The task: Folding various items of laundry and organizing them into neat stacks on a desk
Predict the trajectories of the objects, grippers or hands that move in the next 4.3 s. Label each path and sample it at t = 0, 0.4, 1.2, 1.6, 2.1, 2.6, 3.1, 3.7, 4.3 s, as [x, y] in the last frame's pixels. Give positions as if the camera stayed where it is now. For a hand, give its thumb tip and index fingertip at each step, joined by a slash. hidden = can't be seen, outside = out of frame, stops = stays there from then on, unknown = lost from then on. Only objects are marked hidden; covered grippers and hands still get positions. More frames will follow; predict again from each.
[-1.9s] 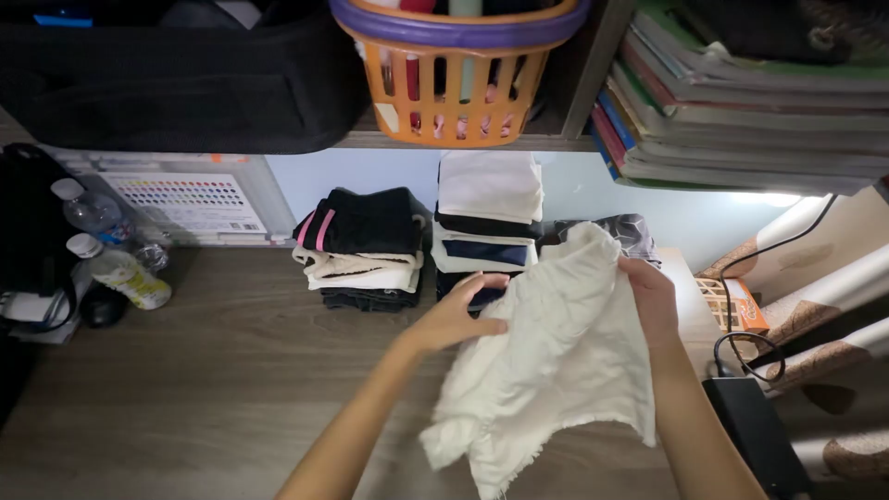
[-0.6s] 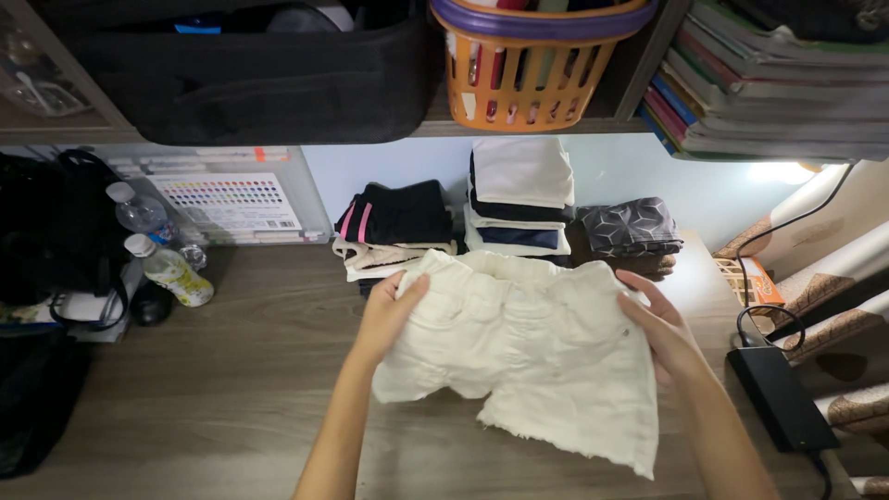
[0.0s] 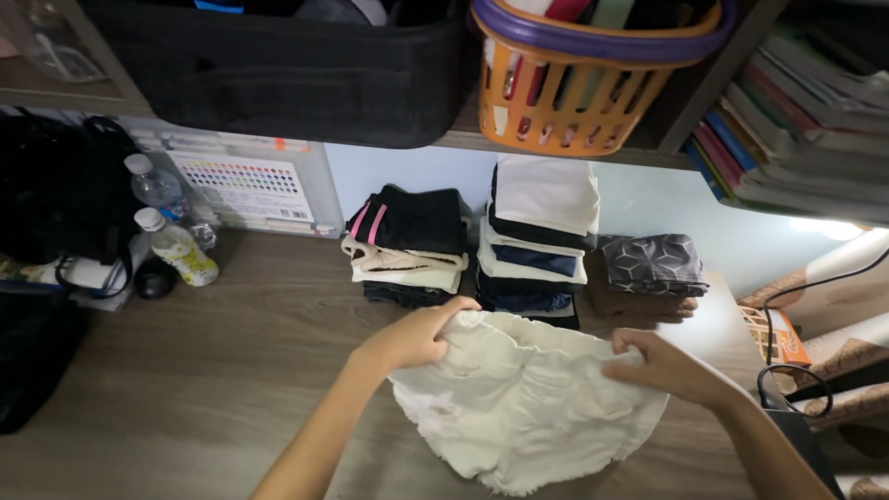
white denim shorts: [525, 396] [534, 393] [517, 323] [559, 333] [545, 356] [533, 361] [542, 368] [504, 380] [510, 386]
left hand: [436, 345]/[473, 315] [436, 341]/[471, 343] [467, 264]/[453, 254] [577, 300]/[559, 265] [560, 304]/[561, 268] [557, 315]/[541, 305] [530, 347]/[526, 318] [454, 338]/[427, 316] [452, 349]/[435, 327]
right hand: [602, 366]/[621, 355] [615, 345]/[625, 362] [599, 286]/[606, 271] [579, 289]/[582, 289] [578, 301]/[590, 289] [591, 311]/[573, 290] [568, 305]/[572, 312] [562, 368]/[576, 372] [561, 373]/[576, 368]

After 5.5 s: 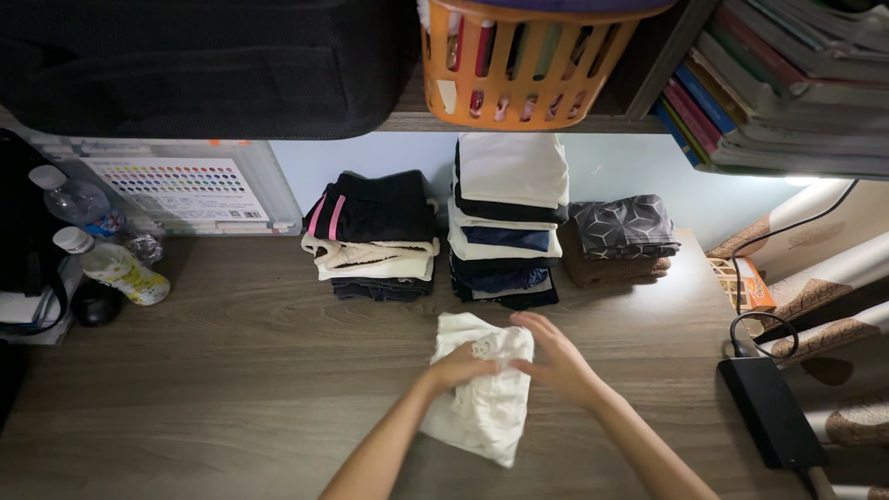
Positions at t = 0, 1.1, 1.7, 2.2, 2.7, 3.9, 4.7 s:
white denim shorts: [482, 392] [481, 369] [481, 355] [470, 343] [471, 342] [477, 353] [479, 358]
left hand: [505, 367]/[507, 356] [461, 360]/[446, 348] [460, 345]/[457, 330] [477, 360]/[474, 325] [471, 369]/[475, 322] [443, 349]/[429, 313] [491, 353]/[489, 307]
right hand: [511, 363]/[509, 316] [501, 355]/[508, 343] [505, 338]/[525, 341] [475, 356]/[476, 324] [472, 354]/[485, 316] [508, 353]/[524, 322] [518, 345]/[530, 324]

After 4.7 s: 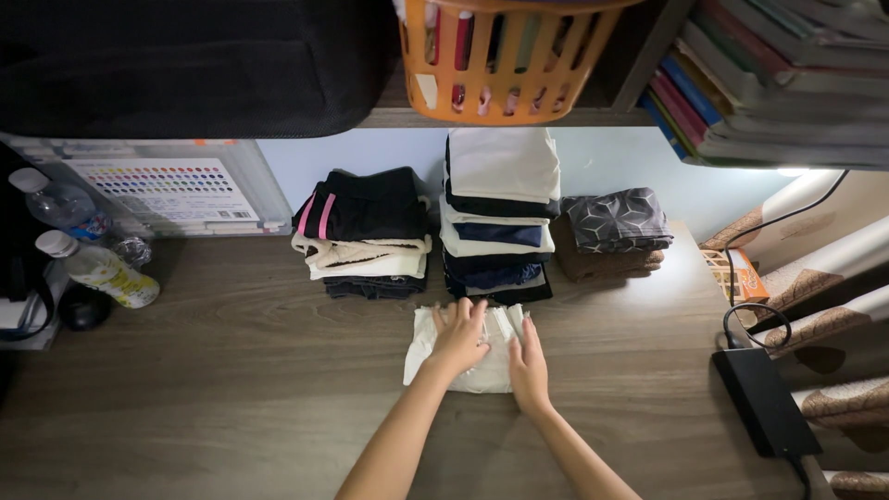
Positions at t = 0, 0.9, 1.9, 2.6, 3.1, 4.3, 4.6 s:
white denim shorts: [475, 353] [475, 354] [474, 348] [472, 351] [459, 362] [364, 196] [370, 204]
left hand: [487, 347]/[485, 301] [493, 352]/[484, 333] [484, 345]/[478, 313] [431, 350]/[405, 334] [432, 363]/[416, 346] [321, 143]/[304, 144] [344, 168]/[335, 163]
right hand: [513, 339]/[525, 318] [522, 336]/[511, 323] [487, 348]/[490, 315] [506, 342]/[536, 321] [495, 345]/[498, 351] [377, 173]/[400, 127] [384, 174]/[392, 155]

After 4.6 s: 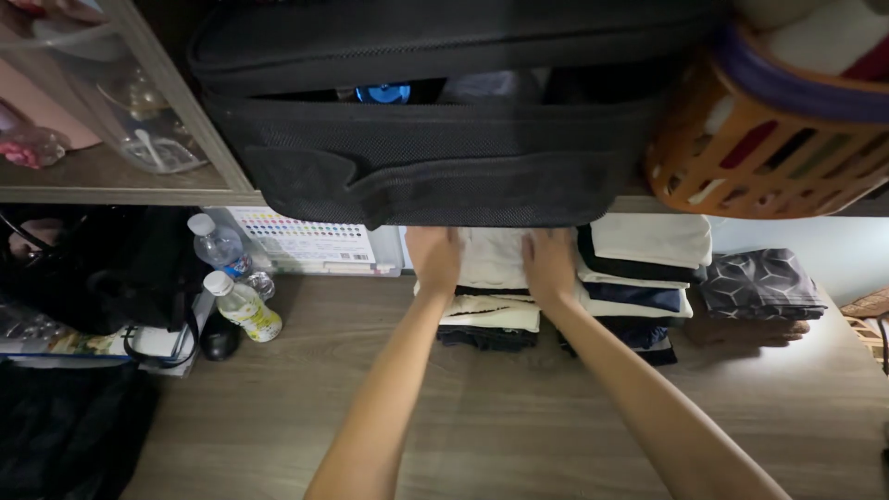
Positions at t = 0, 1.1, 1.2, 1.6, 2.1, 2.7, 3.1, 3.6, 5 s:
left hand: [481, 227]/[468, 221] [518, 236]/[518, 235] [533, 233]/[530, 241] [762, 339]/[768, 354] outside outside outside outside outside
right hand: [520, 234]/[528, 215] [542, 235]/[530, 232] [576, 241]/[560, 236] [814, 340]/[835, 366] outside outside outside outside outside

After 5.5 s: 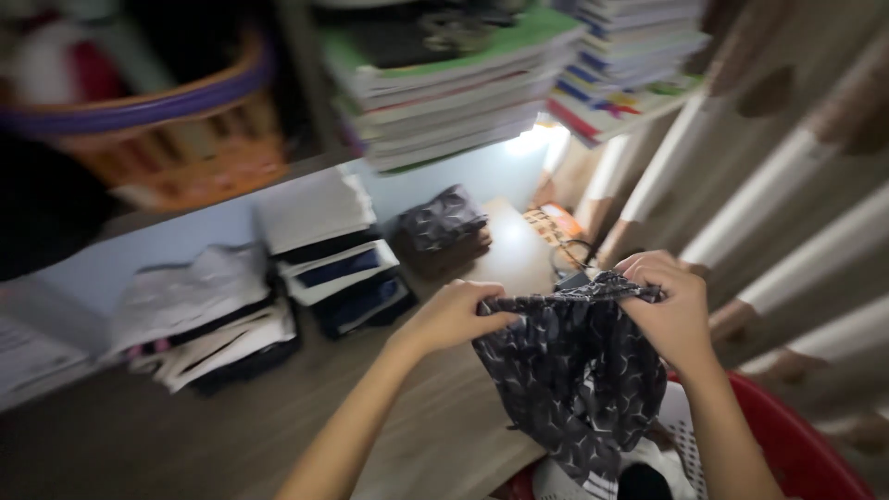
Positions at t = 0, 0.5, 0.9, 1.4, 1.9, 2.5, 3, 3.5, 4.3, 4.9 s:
dark geometric-patterned shorts: [576, 372] [376, 378] [348, 388] [355, 425] [353, 398] [366, 353] [369, 363] [360, 363] [330, 370] [339, 347]
left hand: [514, 322]/[499, 315] [311, 320]/[259, 349] [279, 335]/[253, 352] [391, 379]/[391, 351] [341, 386]/[319, 368] [293, 335]/[268, 340] [300, 349]/[265, 352] [268, 347]/[240, 349] [227, 312]/[226, 311] [338, 309]/[323, 275]
right hand: [614, 286]/[638, 305] [472, 305]/[497, 299] [439, 285]/[457, 298] [361, 343]/[392, 353] [422, 297]/[438, 302] [458, 249]/[456, 230] [472, 265]/[479, 259] [457, 261]/[459, 255] [412, 253]/[412, 240] [344, 301]/[367, 277]

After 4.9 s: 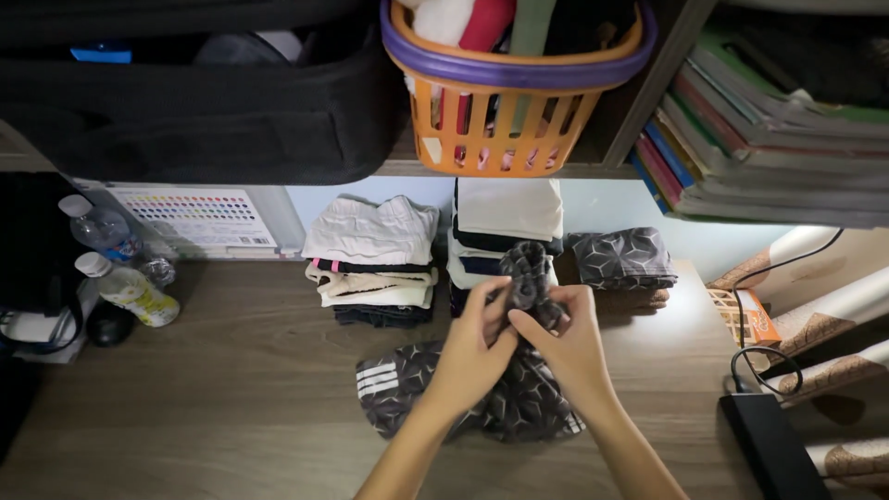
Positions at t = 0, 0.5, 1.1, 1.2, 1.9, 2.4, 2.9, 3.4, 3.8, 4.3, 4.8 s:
dark geometric-patterned shorts: [507, 368] [503, 349] [532, 362] [534, 362] [479, 422] [482, 414] [481, 406] [487, 400] [506, 407] [498, 407] [478, 408]
left hand: [516, 326]/[513, 283] [507, 298]/[491, 251] [538, 357]/[523, 300] [510, 377]/[510, 335] [415, 353]/[404, 339] [409, 367]/[390, 356] [398, 327]/[379, 319] [397, 346]/[405, 337] [391, 385]/[412, 372] [485, 380]/[494, 381] [528, 385]/[511, 383]
right hand: [517, 316]/[546, 301] [569, 304]/[562, 271] [554, 324]/[558, 293] [549, 316]/[557, 287] [595, 393]/[589, 390] [595, 394]/[596, 402] [595, 391]/[591, 395] [603, 390]/[599, 389] [615, 379]/[634, 371] [566, 369]/[576, 370] [541, 400]/[539, 400]

